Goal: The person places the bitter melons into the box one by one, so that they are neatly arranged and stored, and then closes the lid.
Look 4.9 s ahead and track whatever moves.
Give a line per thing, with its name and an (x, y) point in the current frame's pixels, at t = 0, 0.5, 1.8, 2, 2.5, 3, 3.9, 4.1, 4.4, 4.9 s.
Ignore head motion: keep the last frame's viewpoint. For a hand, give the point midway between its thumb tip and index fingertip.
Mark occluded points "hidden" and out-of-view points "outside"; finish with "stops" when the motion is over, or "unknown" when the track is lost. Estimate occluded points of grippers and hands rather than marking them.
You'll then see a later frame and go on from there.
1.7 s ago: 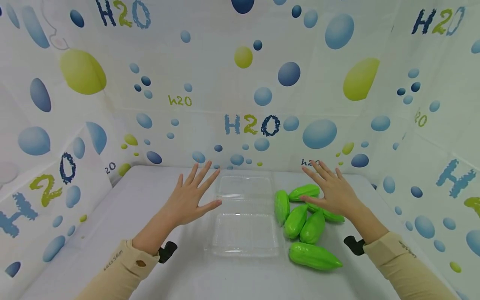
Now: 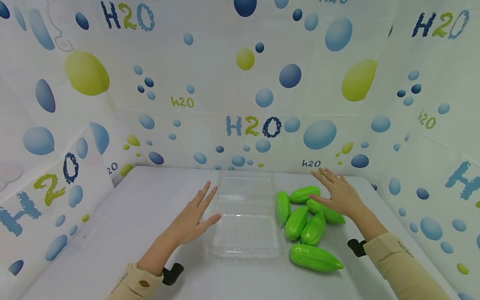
left hand: (212, 201) (211, 205) (209, 212) (209, 214) (209, 216) (210, 219) (209, 222) stops

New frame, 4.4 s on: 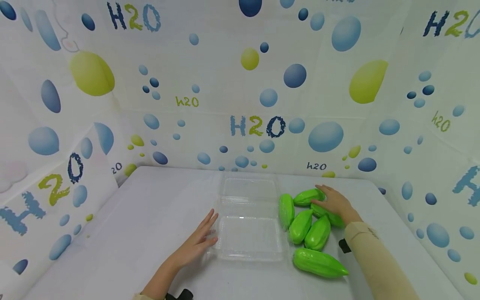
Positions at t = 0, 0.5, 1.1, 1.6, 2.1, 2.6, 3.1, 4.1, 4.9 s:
green bitter melon: (309, 197) (309, 197) (309, 197) (308, 197) (306, 195) (306, 196) (308, 195) (311, 188) (310, 185)

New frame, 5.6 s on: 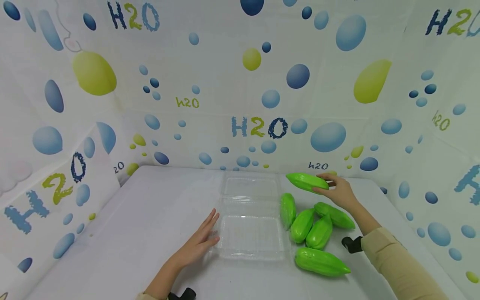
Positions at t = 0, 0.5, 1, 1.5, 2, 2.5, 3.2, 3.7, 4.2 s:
green bitter melon: (307, 182) (300, 180) (295, 180) (289, 181) (282, 183) (276, 186) (267, 189) (260, 197) (254, 204)
right hand: (309, 182) (301, 181) (295, 181) (289, 182) (283, 184) (278, 187) (268, 191) (261, 198) (254, 205)

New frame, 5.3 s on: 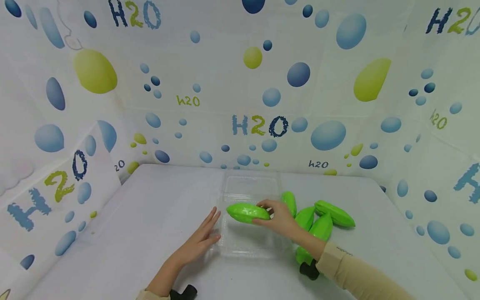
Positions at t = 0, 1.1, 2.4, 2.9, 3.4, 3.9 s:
green bitter melon: (248, 212) (246, 227) (235, 232) (230, 230) stops
right hand: (248, 215) (244, 228) (236, 236) (231, 235) (229, 234) (232, 226)

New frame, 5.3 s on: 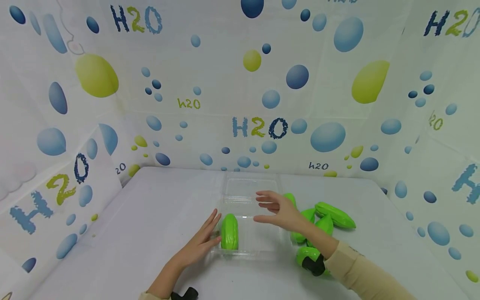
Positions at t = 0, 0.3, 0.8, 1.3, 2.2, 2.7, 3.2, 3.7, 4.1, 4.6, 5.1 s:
right hand: (250, 205) (256, 201) (267, 196) (280, 192) (302, 189) (312, 189) (323, 188) (329, 191) (331, 195) (332, 201) (333, 206)

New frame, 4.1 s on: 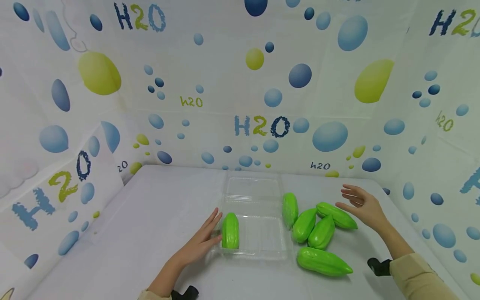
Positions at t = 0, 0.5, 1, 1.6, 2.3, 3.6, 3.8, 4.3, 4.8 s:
green bitter melon: (337, 216) (337, 216) (337, 216) (337, 216) (337, 213) (341, 203) (340, 201) (337, 196) (326, 199)
right hand: (333, 195) (334, 202) (335, 207) (335, 211) (334, 215) (339, 205) (339, 203) (336, 198) (326, 198)

